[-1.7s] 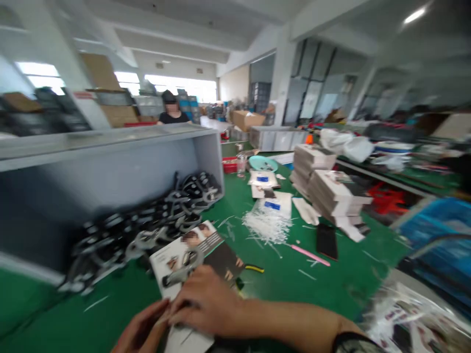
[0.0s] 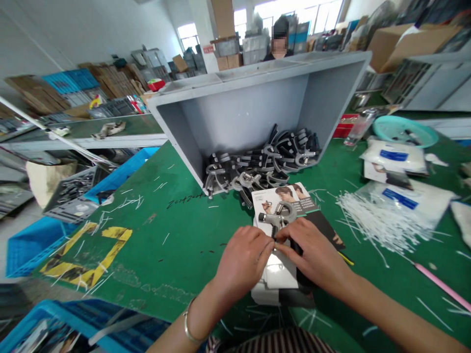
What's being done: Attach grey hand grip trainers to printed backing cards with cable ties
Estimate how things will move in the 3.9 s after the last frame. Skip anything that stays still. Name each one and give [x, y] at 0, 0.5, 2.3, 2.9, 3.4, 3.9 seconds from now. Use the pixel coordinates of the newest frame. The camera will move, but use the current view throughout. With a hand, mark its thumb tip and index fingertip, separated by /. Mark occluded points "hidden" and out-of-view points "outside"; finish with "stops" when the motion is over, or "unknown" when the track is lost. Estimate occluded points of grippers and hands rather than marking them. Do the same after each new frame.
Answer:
grey hand grip trainer: [280, 219] [280, 219] [283, 232] [287, 230] [276, 227] [264, 202]
printed backing card: [283, 245] [286, 243] [278, 240] [278, 233] [273, 237] [272, 210]
yellow and black cutting pliers: [344, 258] [344, 258] hidden [323, 278] [299, 289] [274, 280]
left hand: [273, 245]/[275, 247] [276, 257]/[275, 243] [267, 236]/[262, 223] [272, 243]/[261, 220] [264, 232]/[260, 219] [250, 219]/[244, 208]

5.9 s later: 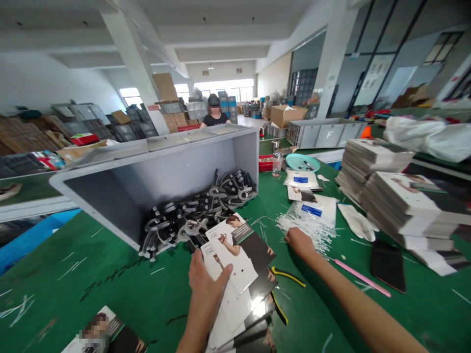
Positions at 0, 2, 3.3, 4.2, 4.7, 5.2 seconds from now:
printed backing card: hidden [200, 296] [196, 292] [210, 289] [201, 290] [222, 304]
white cable tie: hidden [195, 278] [190, 291] hidden hidden hidden
white cable tie: hidden hidden hidden hidden [295, 238] [224, 273]
right hand: [284, 237]/[285, 231] [194, 279]/[192, 282] [189, 293]/[186, 291] [280, 241]/[278, 241] [297, 235]/[298, 238] [242, 263]/[247, 276]

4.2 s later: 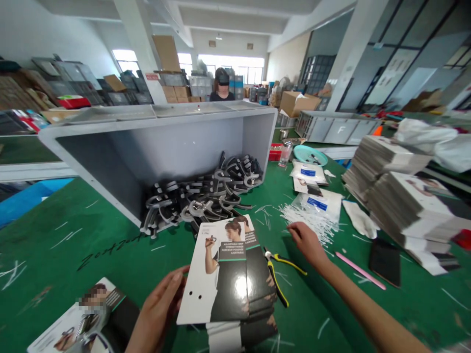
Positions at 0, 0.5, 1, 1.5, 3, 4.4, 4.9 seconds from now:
printed backing card: [215, 273] [208, 272] [226, 297] [220, 307] [207, 289] [214, 301] [232, 286]
white cable tie: hidden [302, 230] [240, 259] [233, 249] [194, 257] [192, 261] hidden
left hand: [186, 276]/[192, 270] [180, 290]/[179, 281] [213, 275]/[225, 252] [214, 280]/[221, 259] [185, 307]/[191, 300] [191, 268]/[195, 258] unknown
right hand: [287, 232]/[284, 231] [305, 227]/[304, 230] [261, 251]/[264, 264] [216, 264]/[219, 269] [199, 256]/[199, 257] [197, 261]/[195, 264] [209, 217]/[210, 212]

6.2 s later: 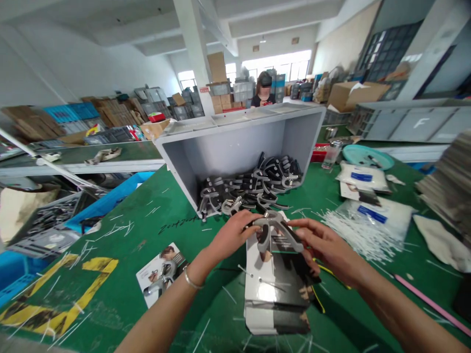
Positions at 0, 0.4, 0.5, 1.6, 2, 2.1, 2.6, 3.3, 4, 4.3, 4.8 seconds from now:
grey hand grip trainer: [277, 233] [274, 254] stops
white cable tie: hidden hidden hidden hidden hidden hidden hidden [270, 310] [265, 288] [270, 288] [271, 289]
left hand: [261, 228]/[269, 218] [257, 240]/[265, 234] [266, 233]/[271, 227] [273, 246]/[277, 246] [273, 246]/[277, 247] [273, 247]/[277, 247] [274, 242]/[273, 246] [281, 308]/[261, 278] [262, 287]/[266, 284] [264, 287]/[266, 289] [268, 290]/[270, 290]
right hand: [296, 230]/[287, 227] [292, 268]/[286, 259] [281, 270]/[274, 266] [277, 254]/[277, 263] [276, 256]/[277, 263] [277, 256]/[277, 264] [279, 249]/[274, 244] [292, 281]/[286, 284] [272, 289]/[267, 292] [278, 289]/[281, 295] [274, 289]/[279, 298]

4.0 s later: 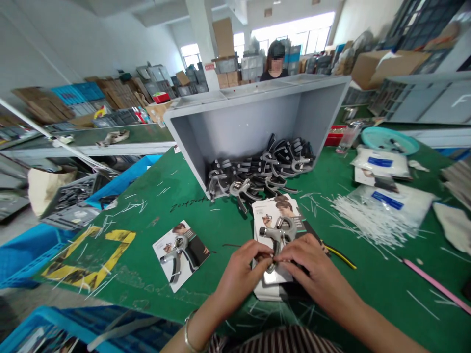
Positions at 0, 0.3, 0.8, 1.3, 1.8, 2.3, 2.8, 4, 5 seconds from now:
yellow and black cutting pliers: [335, 253] [335, 253] [335, 253] [335, 253] [331, 251] [327, 249] [365, 253] [309, 249] [282, 263]
printed backing card: [281, 245] [282, 247] [282, 245] [285, 245] [291, 246] [265, 241] [268, 223] [277, 230] [268, 207]
grey hand grip trainer: [280, 233] [283, 235] [284, 232] [287, 232] [293, 235] [271, 232] [274, 216] [285, 224] [267, 200]
left hand: [271, 260]/[274, 258] [273, 261]/[275, 262] [276, 263]/[278, 263] [274, 262]/[273, 270] [259, 260]/[262, 253] [251, 237]/[247, 229] [260, 230]/[255, 218] [269, 235]/[267, 221] [260, 222]/[258, 211]
right hand: [281, 262]/[276, 264] [286, 263]/[289, 268] [282, 262]/[287, 270] [282, 261]/[284, 268] [322, 259]/[320, 260] [332, 262]/[322, 238] [370, 265]/[328, 253] [321, 256]/[306, 247] [289, 272]/[272, 277]

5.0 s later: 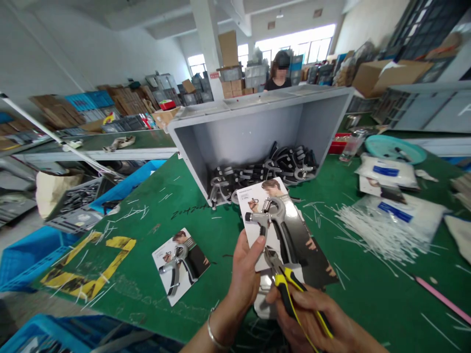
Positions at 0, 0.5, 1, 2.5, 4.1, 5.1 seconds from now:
yellow and black cutting pliers: [286, 281] [345, 261] [338, 274] stops
printed backing card: [271, 224] [215, 225] [180, 258] [170, 266] stops
grey hand grip trainer: [270, 218] [215, 220] [173, 253] [169, 260] stops
printed backing card: [316, 263] [316, 263] [316, 263] [316, 263] [248, 250] [251, 251]
white cable tie: hidden hidden hidden [278, 255] [267, 248] [260, 235]
left hand: [263, 237]/[261, 224] [206, 239]/[195, 228] [191, 252]/[176, 240] [281, 254]/[284, 261] [249, 245]/[248, 242] [250, 249]/[251, 254]
right hand: [293, 292]/[274, 297] [331, 267]/[321, 257] [353, 249]/[351, 244] [296, 248]/[293, 254] [256, 241]/[253, 244] [263, 235]/[260, 235]

